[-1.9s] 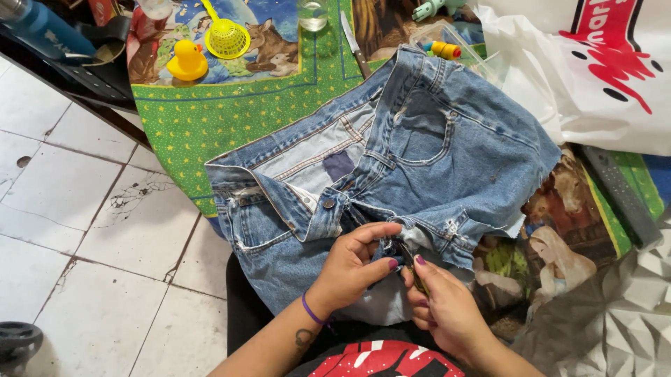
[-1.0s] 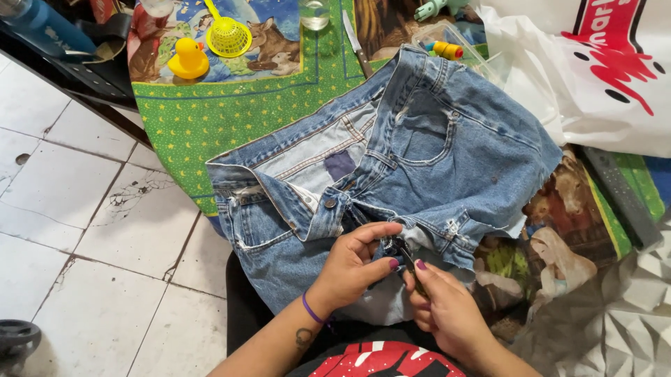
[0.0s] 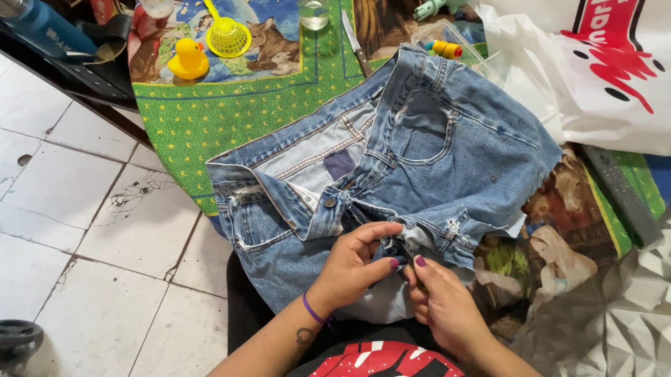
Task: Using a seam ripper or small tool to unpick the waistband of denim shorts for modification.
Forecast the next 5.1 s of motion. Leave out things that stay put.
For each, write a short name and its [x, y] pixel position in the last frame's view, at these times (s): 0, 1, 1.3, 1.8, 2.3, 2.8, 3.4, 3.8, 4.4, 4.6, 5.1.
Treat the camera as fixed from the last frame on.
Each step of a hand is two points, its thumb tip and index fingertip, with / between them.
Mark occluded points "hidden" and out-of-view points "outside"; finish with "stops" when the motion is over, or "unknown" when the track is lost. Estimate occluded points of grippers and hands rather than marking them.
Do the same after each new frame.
yellow-handled metal thread snips: [411, 265] [411, 273] [409, 273] [410, 268] [408, 271] [408, 268] [429, 263] [430, 270] [434, 265] [436, 261] [428, 240]
left hand: [396, 260]/[399, 229] [402, 265]/[405, 233] [401, 267]/[404, 233] [397, 263]/[404, 236] [394, 263]/[404, 235] [396, 264]/[404, 237] [388, 254]/[397, 234] [390, 252]/[398, 237] [387, 250]/[391, 243] [380, 242]/[391, 240] [393, 255]/[394, 231]
right hand: [417, 256]/[414, 282] [417, 264]/[405, 286] [417, 263]/[403, 285] [418, 257]/[407, 280] [414, 261]/[404, 286] [416, 259]/[405, 284] [405, 257]/[408, 243] [408, 259]/[406, 258] [406, 257]/[408, 263] [406, 259]/[412, 251] [402, 238]/[409, 237]

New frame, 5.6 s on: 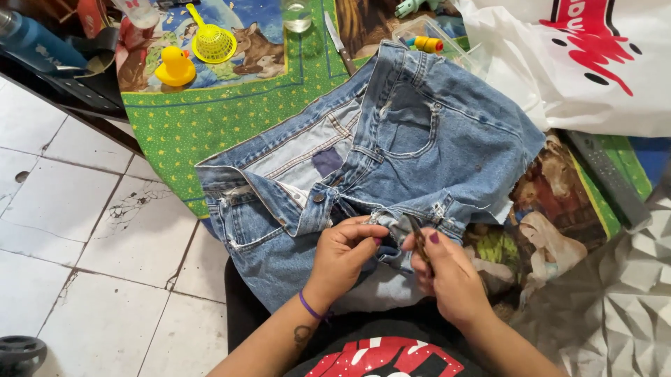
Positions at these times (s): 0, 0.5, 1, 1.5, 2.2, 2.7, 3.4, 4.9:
yellow-handled metal thread snips: [419, 242] [401, 262] stops
right hand: [429, 231]/[405, 250] [406, 251]/[395, 275] [406, 248]/[392, 272] [403, 251]/[396, 277] stops

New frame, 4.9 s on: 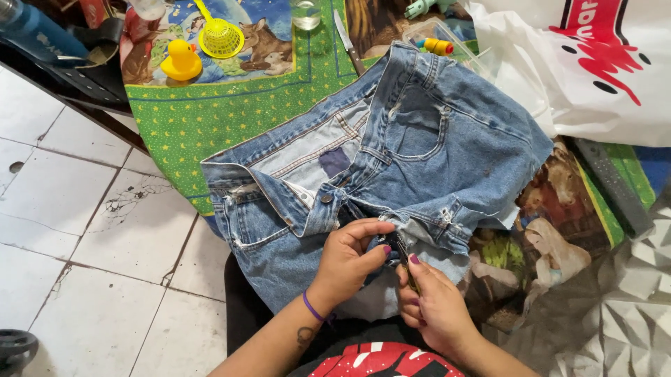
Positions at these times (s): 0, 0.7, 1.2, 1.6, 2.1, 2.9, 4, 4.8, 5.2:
yellow-handled metal thread snips: [406, 262] [409, 262] [406, 263] [406, 261] [407, 260] [405, 260] [409, 248] [414, 234] [415, 239]
left hand: [387, 248]/[391, 228] [388, 247]/[391, 227] [388, 248]/[391, 228] [388, 248]/[391, 228] [389, 247]/[394, 228] [388, 248]/[392, 226] [385, 248]/[391, 225] [386, 229]/[397, 235] [391, 232]/[394, 235]
right hand: [410, 256]/[403, 280] [415, 251]/[403, 276] [412, 254]/[402, 279] [413, 253]/[401, 278] [413, 253]/[404, 279] [410, 256]/[403, 280] [407, 253]/[409, 235] [404, 238]/[407, 247] [401, 241]/[399, 233]

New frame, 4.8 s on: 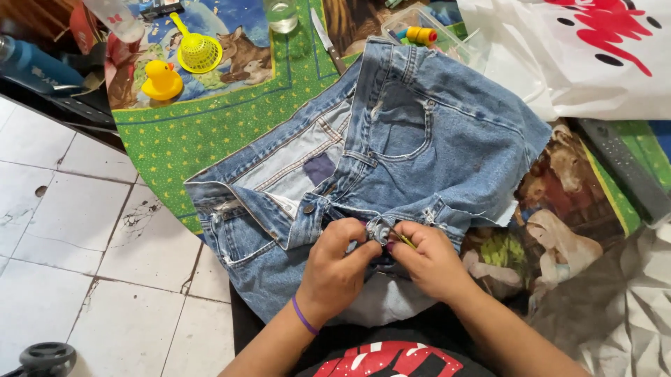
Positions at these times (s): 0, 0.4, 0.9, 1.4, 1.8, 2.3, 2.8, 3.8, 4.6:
yellow-handled metal thread snips: [403, 240] [402, 247] [387, 244] [403, 240] [399, 243] [389, 241] [385, 244] [393, 241] [391, 245]
left hand: [365, 242]/[377, 247] [370, 244]/[374, 248] [377, 250]/[369, 255] [367, 252]/[373, 253] [375, 256]/[365, 270] [373, 264]/[374, 266] [370, 273]/[379, 264] [372, 270]/[370, 280] [371, 272]/[371, 279]
right hand: [392, 244]/[396, 254] [386, 250]/[385, 241] [388, 254]/[382, 246] [387, 250]/[386, 242] [399, 252]/[422, 276] [395, 247]/[425, 268] [392, 249]/[425, 270] [401, 243]/[432, 268] [397, 250]/[429, 274]

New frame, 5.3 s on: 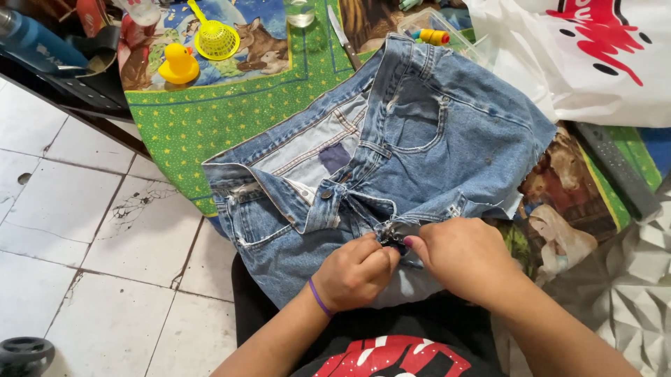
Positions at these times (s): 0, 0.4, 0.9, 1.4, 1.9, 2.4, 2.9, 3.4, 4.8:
left hand: [391, 258]/[396, 256] [392, 256]/[391, 264] [394, 255]/[389, 264] [395, 255]/[394, 259] [391, 253]/[383, 268] [393, 254]/[387, 266] [392, 259]/[394, 259] [394, 260]/[394, 264] [383, 250]/[389, 254]
right hand: [409, 239]/[435, 253] [414, 242]/[439, 257] [416, 238]/[435, 265] [412, 239]/[438, 257] [415, 235]/[434, 261] [412, 237]/[433, 265] [403, 237]/[432, 251] [408, 240]/[435, 258] [407, 240]/[411, 239]

